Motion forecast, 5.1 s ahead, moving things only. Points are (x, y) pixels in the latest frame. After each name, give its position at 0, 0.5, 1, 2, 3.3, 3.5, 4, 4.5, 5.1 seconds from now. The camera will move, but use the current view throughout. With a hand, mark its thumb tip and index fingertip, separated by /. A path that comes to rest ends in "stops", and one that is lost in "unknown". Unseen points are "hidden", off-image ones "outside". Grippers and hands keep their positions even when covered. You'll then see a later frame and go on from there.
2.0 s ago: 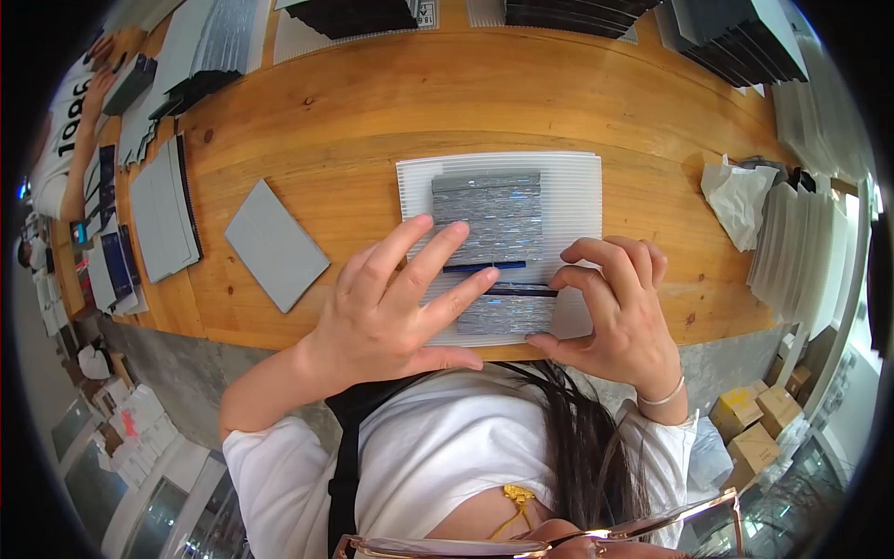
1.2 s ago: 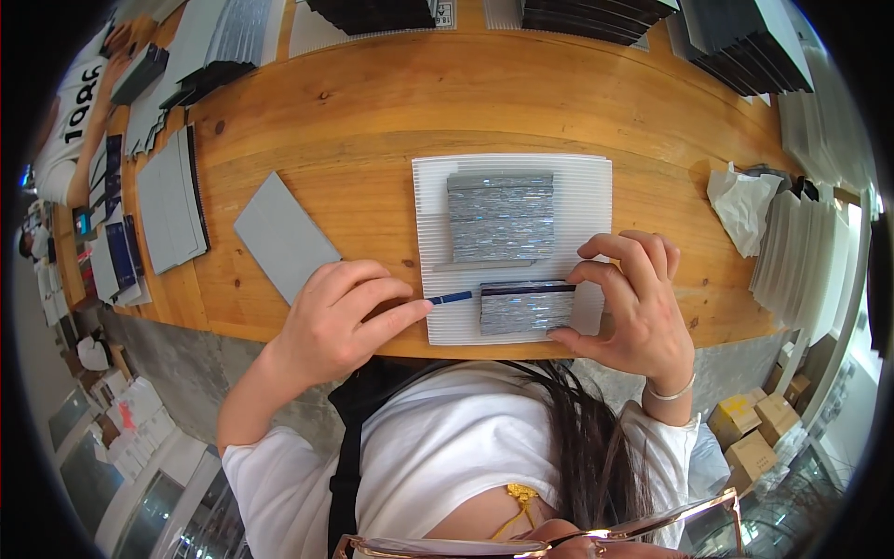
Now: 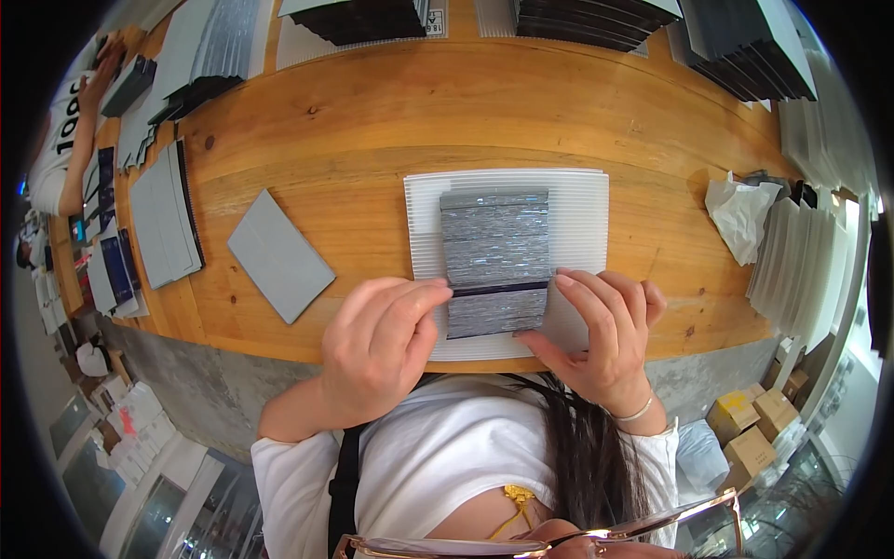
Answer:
left hand: (425, 305)/(442, 286) (465, 406)/(440, 267) (464, 432)/(424, 216) (485, 357)/(494, 284) (479, 346)/(494, 287) (486, 347)/(496, 283) (491, 346)/(498, 280) unknown
right hand: (531, 332)/(562, 277) (520, 337)/(552, 298) (528, 336)/(555, 262) (527, 341)/(559, 273) (529, 342)/(550, 289) unknown

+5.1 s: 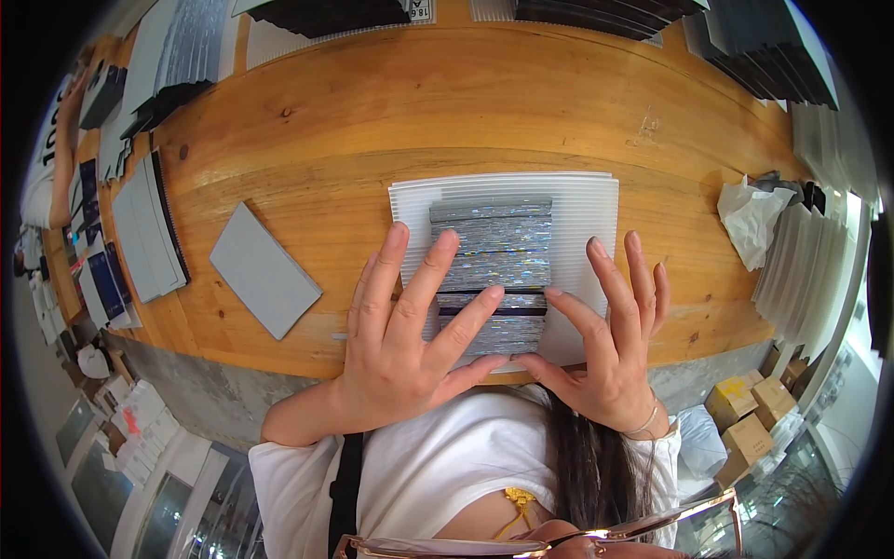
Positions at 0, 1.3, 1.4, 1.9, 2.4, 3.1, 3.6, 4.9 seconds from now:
thin blue strip with gray back: hidden hidden hidden hidden (488, 298) (486, 296) (487, 296) (345, 313)

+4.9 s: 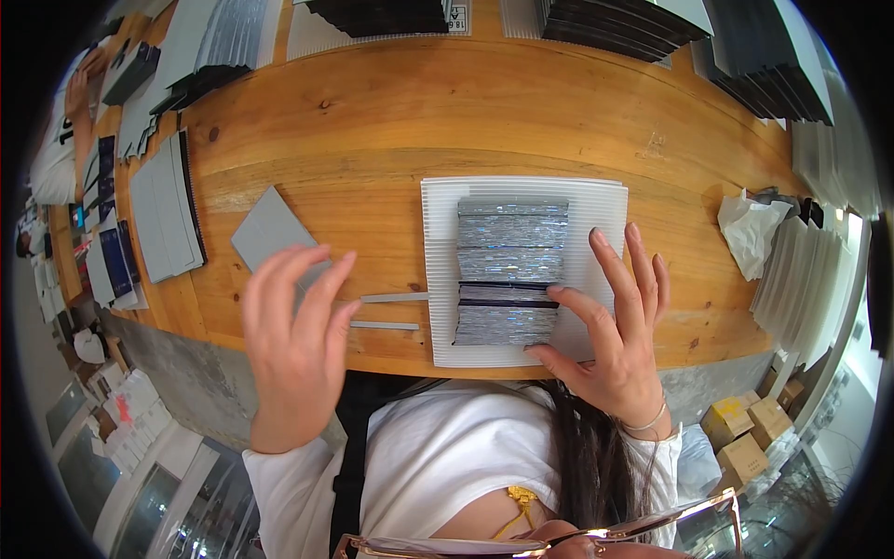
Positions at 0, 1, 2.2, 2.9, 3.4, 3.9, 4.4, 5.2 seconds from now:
left hand: (349, 313)/(352, 279) (438, 343)/(455, 297) (453, 335)/(468, 288) unknown

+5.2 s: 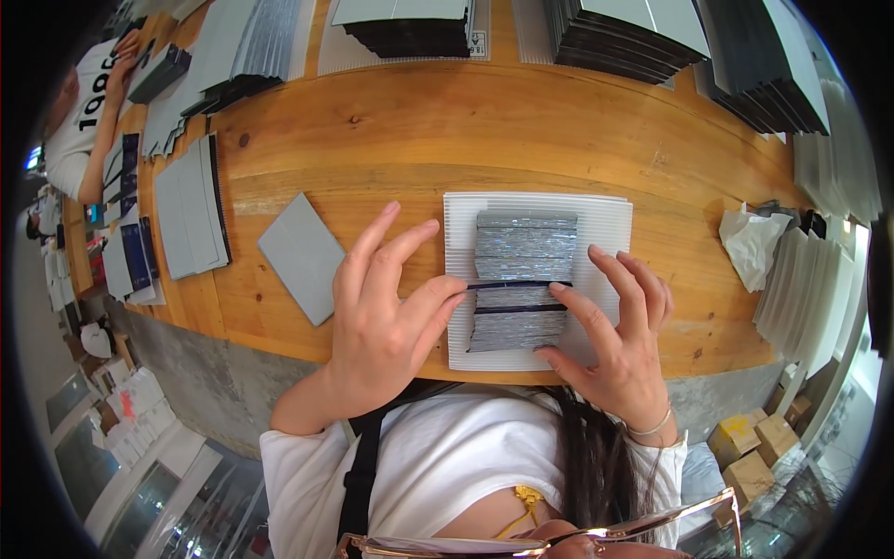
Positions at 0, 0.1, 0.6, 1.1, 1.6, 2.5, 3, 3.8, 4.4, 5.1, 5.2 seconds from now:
thin blue strip with gray back: (508, 285) (500, 285) (419, 264) stops
thin blue strip with gray back: hidden hidden (505, 285) (495, 258) (485, 231) (502, 365) (500, 353) (509, 340) hidden hidden hidden
left hand: (446, 297)/(447, 285) (438, 297)/(440, 287) (383, 302)/(379, 254) (486, 400)/(480, 274) (470, 283)/(460, 264) (454, 375)/(454, 366) (468, 369)/(459, 361) (471, 350)/(461, 345) outside unknown
right hand: (554, 350)/(560, 292) (554, 350)/(561, 292) (553, 352)/(560, 291) (550, 353)/(568, 287) (550, 352)/(564, 289) (562, 354)/(585, 291) (545, 362)/(552, 358) (545, 345)/(559, 324) (545, 343)/(592, 273) (560, 334)/(609, 286) (566, 333)/(611, 289)

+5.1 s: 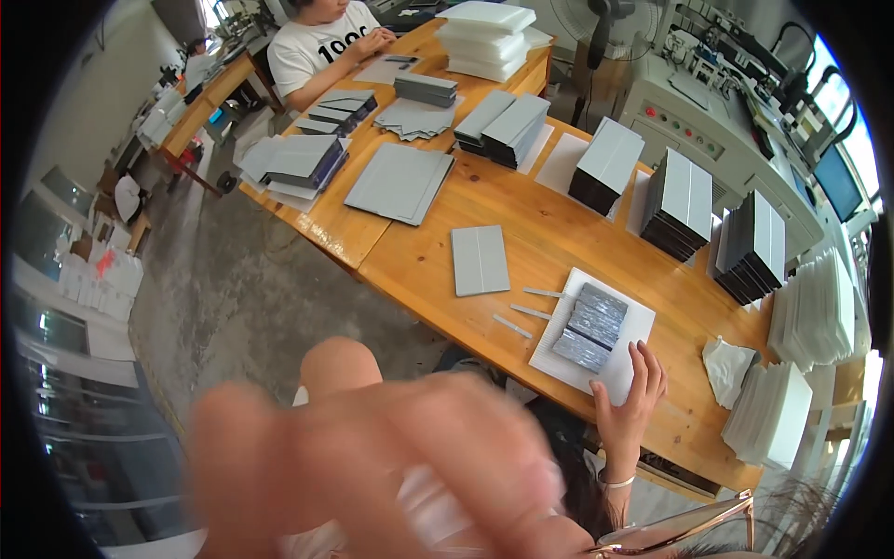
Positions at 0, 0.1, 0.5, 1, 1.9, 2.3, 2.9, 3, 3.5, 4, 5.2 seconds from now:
left hand: (231, 558)/(210, 547) outside (421, 245)/(407, 218) (400, 204)/(382, 194) (404, 207)/(381, 195) (404, 207)/(384, 197) (402, 212)/(377, 196) (400, 215)/(375, 198) (384, 201)/(361, 189) (392, 202)/(371, 194) (407, 210)/(383, 200)
right hand: (593, 384)/(634, 348) (595, 387)/(635, 353) (626, 380)/(652, 354) (637, 381)/(655, 359) stops

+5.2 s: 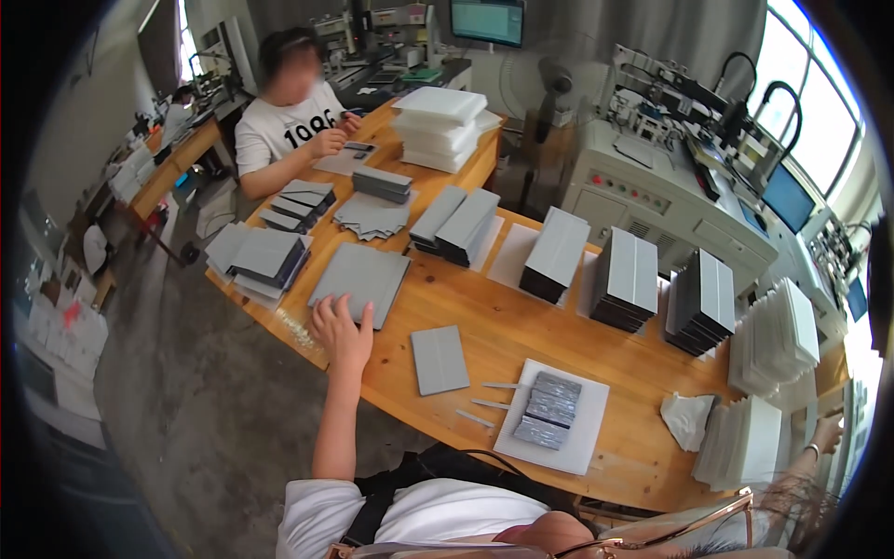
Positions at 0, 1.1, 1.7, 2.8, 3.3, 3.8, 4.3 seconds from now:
thin blue strip with gray back: (504, 386) (504, 386) (504, 386) (491, 399) hidden hidden hidden
left hand: (368, 308)/(345, 298) (368, 310)/(342, 294) (499, 412)/(504, 372) (473, 415)/(486, 390) (519, 424)/(553, 409) (527, 428)/(549, 412) unknown
right hand: (834, 416)/(840, 421) (690, 410)/(695, 412) (573, 447)/(588, 424) (573, 442)/(580, 420) stops

